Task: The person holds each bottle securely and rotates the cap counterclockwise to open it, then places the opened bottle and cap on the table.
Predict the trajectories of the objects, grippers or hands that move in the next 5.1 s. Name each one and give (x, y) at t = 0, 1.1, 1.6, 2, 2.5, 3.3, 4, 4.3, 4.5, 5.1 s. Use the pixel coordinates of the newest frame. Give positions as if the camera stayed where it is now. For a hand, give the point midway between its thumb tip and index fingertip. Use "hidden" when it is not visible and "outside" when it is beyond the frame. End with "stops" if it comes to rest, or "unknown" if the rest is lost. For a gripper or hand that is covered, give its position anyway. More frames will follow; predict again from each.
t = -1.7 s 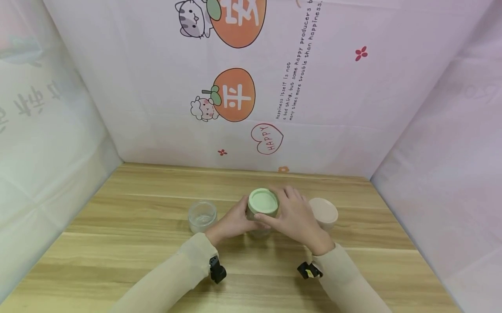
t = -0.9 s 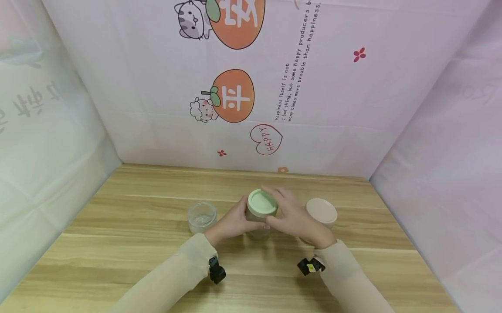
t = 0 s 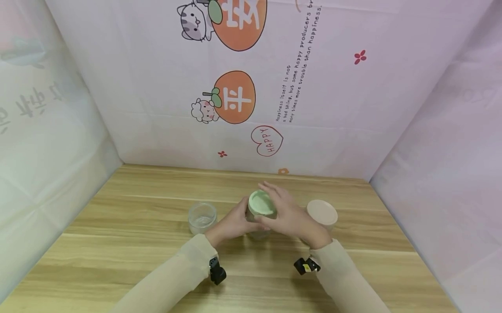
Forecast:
right hand: (262, 200) (266, 204) (264, 203) (266, 203) (267, 203) (264, 202) (268, 202) (269, 202) (269, 201) (273, 199)

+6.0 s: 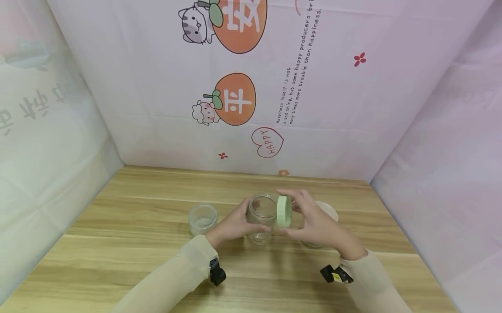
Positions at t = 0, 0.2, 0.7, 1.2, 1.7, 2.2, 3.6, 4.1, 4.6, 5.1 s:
light green jar lid: (284, 211) (287, 213) (289, 226) (281, 247) (272, 262) (264, 266) stops
left hand: (269, 213) (269, 213) (269, 213) (268, 213) (268, 214) (269, 214) (270, 202) (286, 199) (314, 219) (318, 224)
right hand: (285, 211) (287, 213) (291, 225) (285, 246) (275, 259) (268, 263) (281, 247) (309, 222) (324, 213) (329, 209)

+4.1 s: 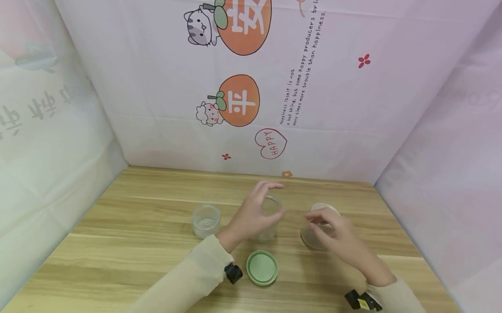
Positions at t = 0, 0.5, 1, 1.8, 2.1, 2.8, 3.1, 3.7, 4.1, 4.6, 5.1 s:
left hand: (290, 200) (318, 221) (321, 226) stops
right hand: (313, 223) (328, 214) (333, 211) (329, 211) (327, 213) (327, 214) (328, 214) (331, 213) (328, 208) (327, 213) (326, 215)

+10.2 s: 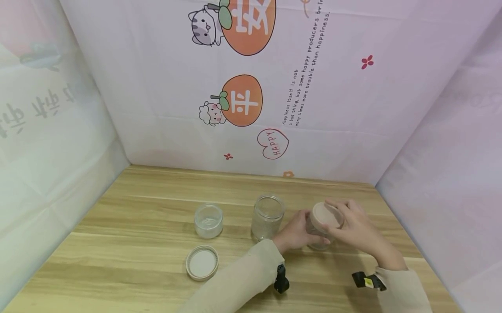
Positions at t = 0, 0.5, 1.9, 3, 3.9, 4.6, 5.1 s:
peach-beige jar lid: (327, 216) (327, 216) (325, 214) (331, 213) (347, 218) (358, 233) (354, 247)
right hand: (328, 213) (331, 215) (319, 212) (326, 208) (343, 216) (355, 230) (355, 244)

